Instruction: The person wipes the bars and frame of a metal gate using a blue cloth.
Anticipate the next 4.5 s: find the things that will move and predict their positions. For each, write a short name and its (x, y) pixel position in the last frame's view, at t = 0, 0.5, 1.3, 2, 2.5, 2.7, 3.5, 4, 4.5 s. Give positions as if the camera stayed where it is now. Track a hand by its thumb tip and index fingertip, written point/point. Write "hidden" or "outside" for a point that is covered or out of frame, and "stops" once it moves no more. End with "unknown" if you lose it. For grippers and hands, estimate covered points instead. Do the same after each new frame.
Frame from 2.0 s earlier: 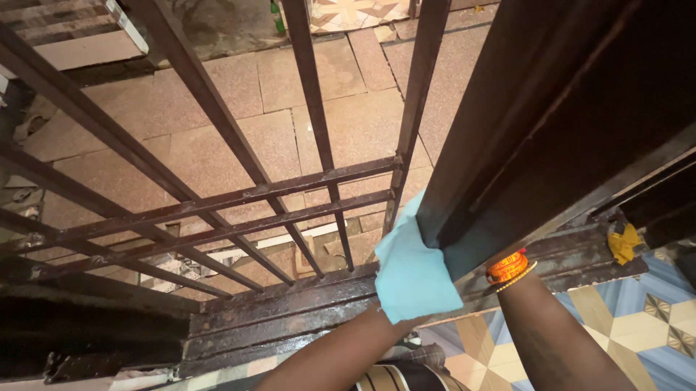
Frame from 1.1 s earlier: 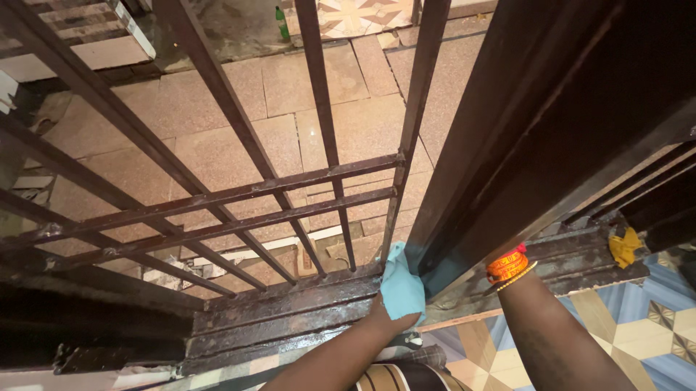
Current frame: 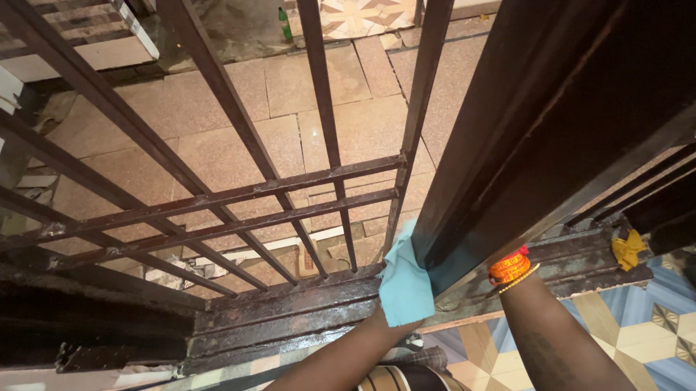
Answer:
left hand: (418, 282)/(414, 275) (416, 277)/(412, 263) (423, 276)/(414, 257) (421, 285)/(418, 267) (419, 290)/(415, 284) (420, 293)/(415, 288) (415, 291)/(411, 282) (411, 276)/(408, 248) (425, 270)/(412, 244)
right hand: (450, 195)/(444, 179) (450, 195)/(442, 179) (448, 197)/(441, 181) (449, 198)/(440, 182) (448, 199)/(439, 184) (447, 200)/(439, 185) (444, 201)/(436, 187) stops

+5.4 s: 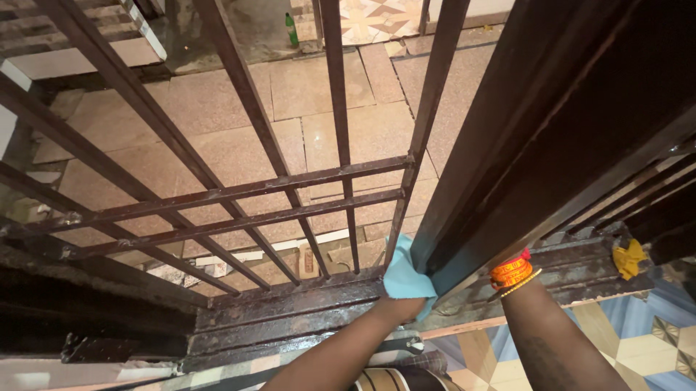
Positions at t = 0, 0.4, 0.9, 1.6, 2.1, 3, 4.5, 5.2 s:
light blue cloth: (407, 274) (410, 267) (404, 279) (417, 275) (438, 261) (533, 195) (457, 266) (454, 300)
left hand: (416, 277)/(419, 261) (430, 258)/(430, 236) (423, 278)/(423, 261) (447, 294)/(448, 269) (472, 303)/(466, 278) (562, 299)/(544, 243) (478, 308)/(486, 278) (435, 323)/(454, 303)
right hand: (439, 205)/(430, 192) (438, 206)/(429, 194) (438, 209)/(429, 197) (436, 213)/(426, 202) (434, 216)/(424, 205) (431, 217)/(421, 207) (435, 222)/(425, 212) (434, 225)/(424, 216)

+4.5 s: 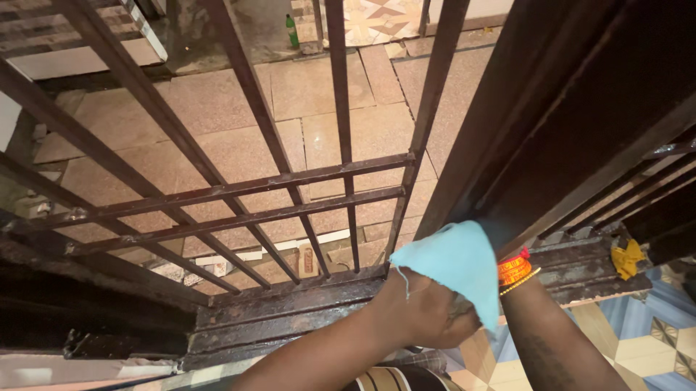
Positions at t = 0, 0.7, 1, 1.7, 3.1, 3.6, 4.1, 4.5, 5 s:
light blue cloth: (457, 263) (454, 297) (452, 261) (440, 275) (435, 261) (431, 267) (468, 252) (447, 270) (483, 247)
left hand: (478, 304)/(486, 274) (436, 320)/(454, 300) (476, 300)/(479, 276) (461, 311)/(462, 284) (448, 294)/(453, 266) (466, 291)/(470, 263) (476, 292)/(478, 261) (464, 299)/(467, 277) (494, 284)/(503, 271)
right hand: (435, 220)/(425, 210) (433, 222)/(424, 214) (433, 223)/(423, 214) (440, 231)/(431, 219) (448, 196)/(444, 181) (453, 196)/(448, 180) (439, 230)/(432, 211) (458, 207)/(455, 188) (453, 227)/(447, 206)

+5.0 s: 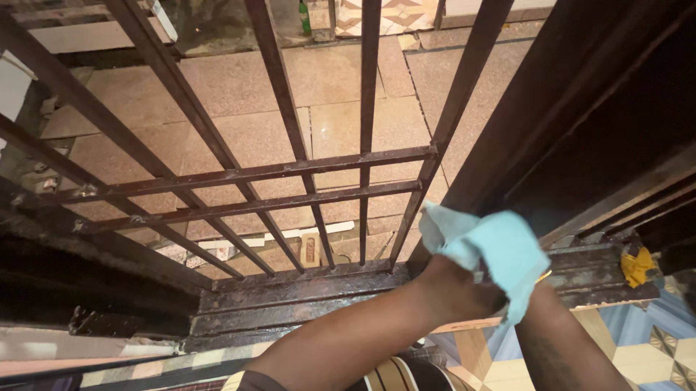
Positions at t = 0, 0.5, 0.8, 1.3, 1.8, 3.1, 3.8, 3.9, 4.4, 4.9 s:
light blue cloth: (492, 245) (464, 257) (447, 290) (421, 296) (408, 298) (403, 308) (404, 308) (406, 313) (411, 319) (434, 327)
left hand: (501, 283)/(511, 271) (468, 283)/(470, 267) (449, 304)/(458, 288) (426, 319)/(436, 297) (413, 319)/(422, 295) (425, 334)/(416, 302) (435, 346)/(424, 306) (440, 349)/(428, 308) (447, 346)/(435, 314) (453, 372)/(452, 302)
right hand: (463, 224)/(459, 203) (478, 206)/(476, 186) (481, 203)/(480, 182) (500, 215)/(500, 194) (490, 249)/(484, 247) (465, 373)/(475, 338) (459, 354)/(460, 324) (464, 344)/(456, 317) outside/(440, 351) (450, 336)/(436, 324)

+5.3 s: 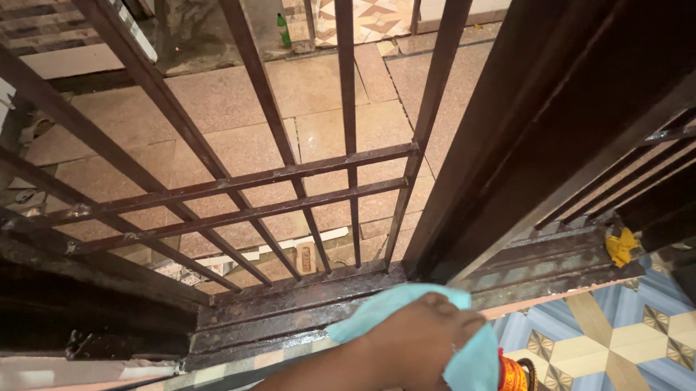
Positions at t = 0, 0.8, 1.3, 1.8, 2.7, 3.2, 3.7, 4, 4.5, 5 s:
light blue cloth: (446, 326) (584, 294) (539, 257) (544, 257) (476, 292) (583, 260) (523, 266) (496, 277) (497, 270) (463, 294)
left hand: (449, 390)/(481, 323) (401, 266)/(376, 226) (451, 239)/(420, 185) (457, 216)/(436, 173) (456, 228)/(432, 180) (459, 223)/(434, 174) (458, 227)/(435, 180) stops
right hand: (427, 338)/(415, 328) (521, 280)/(515, 269) (500, 235)/(494, 229) (504, 229)/(496, 228) (453, 259)/(447, 264) (529, 263)/(523, 273) (500, 279)/(490, 264) (479, 254)/(476, 235) (468, 235)/(469, 210) (444, 246)/(441, 227)

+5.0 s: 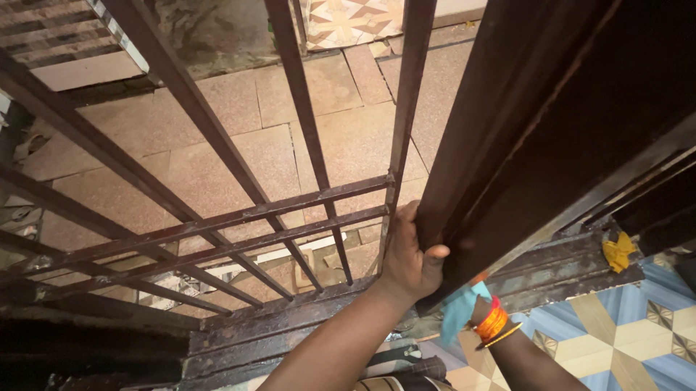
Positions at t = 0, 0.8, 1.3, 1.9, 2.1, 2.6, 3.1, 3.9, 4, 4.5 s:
light blue cloth: (462, 308) (460, 304) (450, 311) (462, 306) (501, 300) (558, 238) hidden hidden hidden (509, 304)
left hand: (446, 255)/(423, 199) (446, 253)/(421, 198) (447, 253)/(422, 196) (446, 258)/(421, 199) (449, 259)/(421, 202) (449, 258)/(423, 202) (450, 257)/(424, 200) (446, 257)/(418, 201) (445, 257)/(419, 201) (443, 266)/(411, 214)
right hand: (441, 259)/(437, 237) (442, 246)/(437, 226) (431, 272)/(427, 250) (455, 303)/(453, 294) (500, 298)/(495, 283) (504, 241)/(500, 221) (460, 231)/(469, 206) (488, 231)/(473, 208) (465, 252)/(458, 232) (477, 302)/(481, 274)

